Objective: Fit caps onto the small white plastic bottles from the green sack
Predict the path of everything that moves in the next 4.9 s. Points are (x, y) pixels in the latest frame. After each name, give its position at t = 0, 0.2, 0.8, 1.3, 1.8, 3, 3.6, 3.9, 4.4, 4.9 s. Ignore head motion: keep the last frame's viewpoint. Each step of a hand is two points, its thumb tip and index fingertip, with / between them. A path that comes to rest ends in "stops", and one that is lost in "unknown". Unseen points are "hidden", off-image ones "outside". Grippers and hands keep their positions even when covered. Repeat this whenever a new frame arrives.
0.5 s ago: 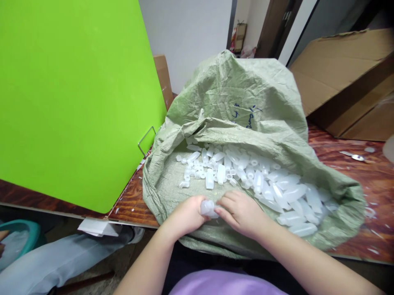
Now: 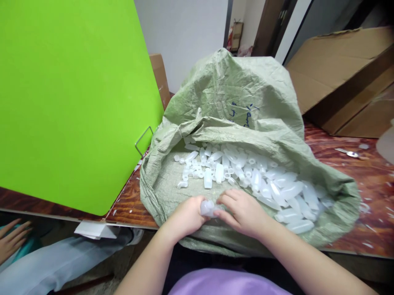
right hand: (216, 214)/(217, 207) (216, 216)/(217, 210) (214, 212)/(214, 209) (232, 182)/(226, 182) (223, 200)/(216, 192) (217, 213)/(215, 209) (219, 216)/(217, 203) (220, 214)/(218, 208) (222, 218)/(216, 210) (221, 217)/(214, 212)

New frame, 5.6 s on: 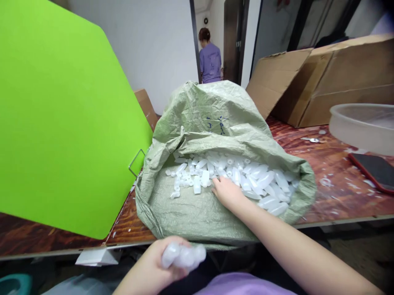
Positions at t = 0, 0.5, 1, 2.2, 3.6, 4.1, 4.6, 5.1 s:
small white plastic bottles with caps: (183, 256) (220, 263) hidden hidden hidden hidden hidden hidden
small white plastic bottle: (197, 185) (197, 185) (197, 185) (201, 204) (212, 221) (207, 224) (204, 217) (207, 185)
left hand: (188, 271)/(187, 252) (224, 263)/(222, 269) (230, 251)/(229, 246) (198, 211)/(198, 210) (208, 227)/(207, 230) (205, 231)/(203, 234) (198, 219)/(198, 223) (200, 183)/(211, 178)
right hand: (215, 188)/(214, 184) (214, 188)/(213, 185) (212, 190)/(208, 182) (224, 206)/(219, 198) (218, 219)/(220, 226) (213, 225)/(212, 223) (206, 218)/(208, 220) (213, 189)/(213, 186)

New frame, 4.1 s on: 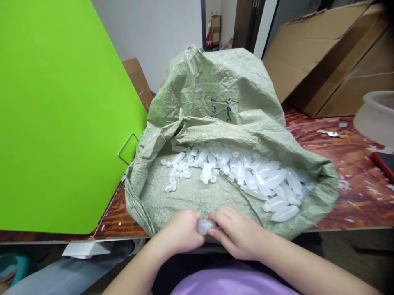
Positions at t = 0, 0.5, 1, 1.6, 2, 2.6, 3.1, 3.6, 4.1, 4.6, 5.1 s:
small white plastic bottle: (205, 226) (202, 217) (206, 179) (205, 193) (206, 208) (205, 215) (198, 219) (174, 240) (197, 261) hidden hidden
small white plastic bottle: (206, 172) (206, 172) (205, 168) (202, 193) (202, 208) (203, 216) (196, 221) (169, 243) (194, 262) hidden hidden
bunch of oval white plastic bottles: hidden hidden hidden hidden hidden hidden hidden hidden hidden (283, 210) (298, 206)
left hand: (203, 233)/(200, 236) (194, 219)/(195, 222) (199, 177)/(211, 171) (199, 196)/(210, 185) (207, 214)/(213, 204) (203, 216)/(209, 204) (195, 223)/(202, 210) (177, 249)/(179, 237) (207, 267)/(202, 271) (227, 282)/(227, 263) (301, 214)/(286, 201)
right hand: (213, 231)/(210, 226) (205, 222)/(206, 222) (213, 184)/(212, 181) (219, 197)/(215, 189) (219, 206)/(222, 215) (219, 212)/(214, 210) (211, 221)/(205, 214) (191, 207)/(191, 203) (207, 189)/(208, 183) (334, 198)/(328, 185) (315, 201)/(314, 190)

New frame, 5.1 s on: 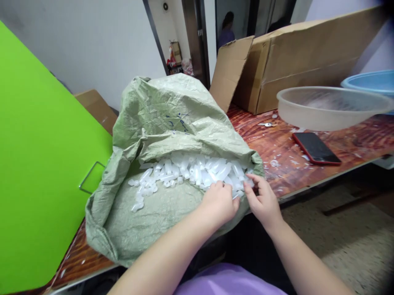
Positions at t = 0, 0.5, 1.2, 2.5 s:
bunch of oval white plastic bottles: (236, 193) (215, 190) (177, 222) (179, 222)
left hand: (237, 198)/(230, 191) (213, 212)/(220, 192) (185, 227)/(176, 216) (186, 228)/(176, 218)
right hand: (246, 185)/(246, 176) (238, 201)/(238, 190) (190, 226)/(179, 225) (181, 229)/(180, 221)

